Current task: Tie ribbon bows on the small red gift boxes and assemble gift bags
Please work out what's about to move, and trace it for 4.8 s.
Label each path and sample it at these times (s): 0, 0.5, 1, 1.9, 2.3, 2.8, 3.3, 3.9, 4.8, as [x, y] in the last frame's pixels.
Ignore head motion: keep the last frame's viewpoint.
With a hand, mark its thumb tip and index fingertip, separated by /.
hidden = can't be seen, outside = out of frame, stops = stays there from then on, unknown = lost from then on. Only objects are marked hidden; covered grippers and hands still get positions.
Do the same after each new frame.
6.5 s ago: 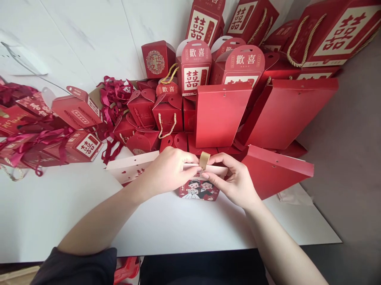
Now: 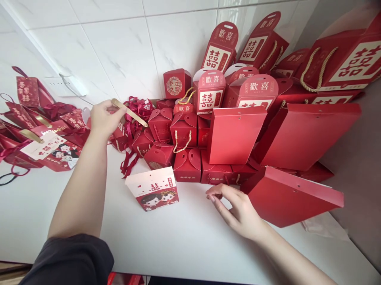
gold handle strap: [130, 112] [143, 131] [183, 180] [182, 167] [181, 163] [186, 168] [183, 168] [183, 164] [186, 170]
left hand: [126, 108]/[124, 107] [137, 124]/[139, 125] [168, 156]/[158, 163] [191, 166]/[189, 172] [193, 166]/[195, 174] [195, 166]/[192, 177] [191, 171]/[188, 175] [191, 167]/[185, 174] [194, 174]/[191, 173]
right hand: [215, 199]/[209, 199] [183, 169]/[185, 146] [202, 173]/[195, 172] [198, 168]/[192, 163] [200, 167]/[198, 166] [207, 180]/[197, 178] [201, 171]/[196, 163] [204, 168]/[199, 162] [203, 163]/[202, 167]

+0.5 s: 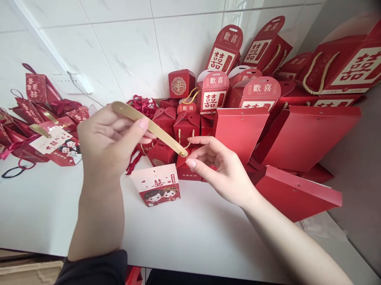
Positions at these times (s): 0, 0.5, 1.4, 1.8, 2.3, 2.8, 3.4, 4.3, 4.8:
gold handle strap: [151, 127] [188, 173] [186, 163] [185, 159] [190, 163] [187, 163] [187, 160] [190, 166] [192, 163]
left hand: [147, 120]/[148, 120] [173, 151]/[163, 158] [194, 163]/[192, 167] [197, 162]/[198, 170] [199, 161]/[195, 172] [195, 166]/[192, 170] [195, 162]/[189, 169] [197, 169]/[195, 168] [193, 165]/[193, 165]
right hand: [188, 163]/[189, 143] [205, 168]/[199, 166] [201, 164]/[195, 159] [204, 163]/[202, 162] [210, 175]/[201, 171] [205, 166]/[200, 158] [207, 164]/[203, 157] [206, 159]/[205, 162] [207, 165]/[203, 163]

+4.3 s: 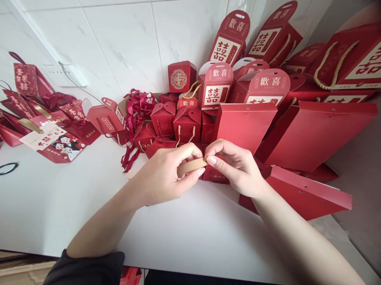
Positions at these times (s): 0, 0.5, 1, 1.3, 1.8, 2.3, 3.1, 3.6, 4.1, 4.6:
red gift box with cartoon couple in traditional dress: [162, 192] [162, 192] [162, 192] [162, 192] [162, 192] [162, 192] [171, 188] [173, 182] stops
gold handle strap: [191, 165] [194, 162] [197, 171] [196, 176] [188, 167] [185, 175] [181, 215] [187, 227] [176, 229] [175, 266]
left hand: [198, 169]/[196, 168] [194, 164]/[195, 165] [197, 169]/[193, 171] [198, 172]/[192, 174] [196, 169]/[195, 167] [181, 157]/[187, 154] [162, 176]/[173, 179] [176, 172]/[172, 150] [180, 174]/[174, 151] [179, 182]/[182, 181]
right hand: [209, 159]/[208, 162] [209, 165]/[205, 162] [209, 168]/[205, 168] [210, 172]/[206, 176] [213, 168]/[213, 163] [212, 164]/[202, 161] [192, 185]/[186, 187] [193, 196]/[188, 198] [189, 205]/[182, 211] [185, 235]/[178, 243]

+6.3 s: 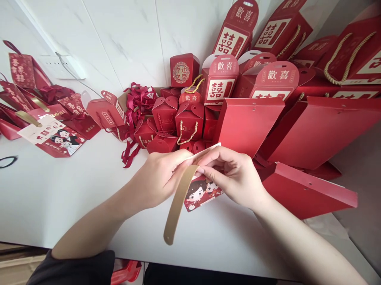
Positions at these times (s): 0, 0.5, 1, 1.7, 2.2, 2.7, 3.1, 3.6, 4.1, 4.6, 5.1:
red gift box with cartoon couple in traditional dress: [202, 184] [201, 184] [195, 186] [190, 203] [188, 202] [188, 201] [189, 201] [190, 201] [194, 206] [198, 191] [197, 182]
gold handle strap: [179, 202] [186, 208] [213, 195] [206, 171] [190, 173] [187, 177] [189, 175] [183, 182] [181, 188] [194, 153] [195, 151]
left hand: [191, 167]/[184, 175] [187, 170]/[190, 172] [189, 166]/[190, 168] [187, 197]/[187, 193] [184, 194]/[180, 189] [186, 194]/[177, 186] [187, 194]/[181, 186] [186, 191]/[179, 184] [189, 192]/[183, 173] [196, 175]/[195, 173] [196, 165]/[186, 174]
right hand: [198, 172]/[199, 171] [199, 174]/[201, 169] [200, 165]/[209, 167] [214, 165]/[208, 154] [208, 165]/[201, 167] [193, 180]/[194, 188] [196, 175]/[198, 181] [197, 182]/[192, 188] [194, 193]/[192, 193] [208, 169]/[204, 176] [203, 161]/[206, 152]

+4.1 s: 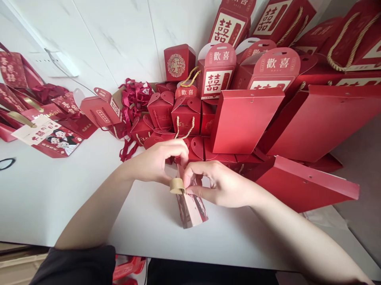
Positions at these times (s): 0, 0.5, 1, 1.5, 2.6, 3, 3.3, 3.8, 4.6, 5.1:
red gift box with cartoon couple in traditional dress: [191, 203] [193, 188] [194, 179] [196, 178] [190, 186] [189, 181] stops
gold handle strap: [177, 186] [189, 150] [190, 147] [194, 149] [194, 150] [194, 147] [193, 148] [194, 149] stops
left hand: [185, 189]/[179, 171] [192, 172]/[191, 170] [192, 162]/[182, 171] [192, 162]/[188, 166] [188, 166]/[178, 173] [187, 162]/[178, 166] [187, 162]/[179, 167] [186, 163]/[177, 167] [189, 162]/[177, 167] [189, 163]/[183, 169]
right hand: [191, 190]/[188, 191] [203, 165]/[199, 173] [198, 157]/[202, 148] [195, 154]/[198, 158] [199, 165]/[201, 170] [202, 164]/[203, 169] [203, 162]/[203, 164] [200, 162]/[200, 166] [202, 160]/[204, 162] [201, 160]/[200, 162]

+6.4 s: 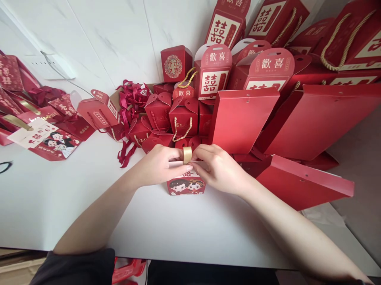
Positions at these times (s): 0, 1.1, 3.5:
red gift box with cartoon couple in traditional dress: [186, 180] [186, 181] [60, 138]
dark red satin ribbon: [126, 153] [126, 153] [116, 144]
left hand: [188, 168]/[190, 168] [178, 167]/[180, 172] [132, 147]/[128, 143]
right hand: [194, 163]/[197, 167] [188, 169]/[193, 168] [305, 163]/[301, 154]

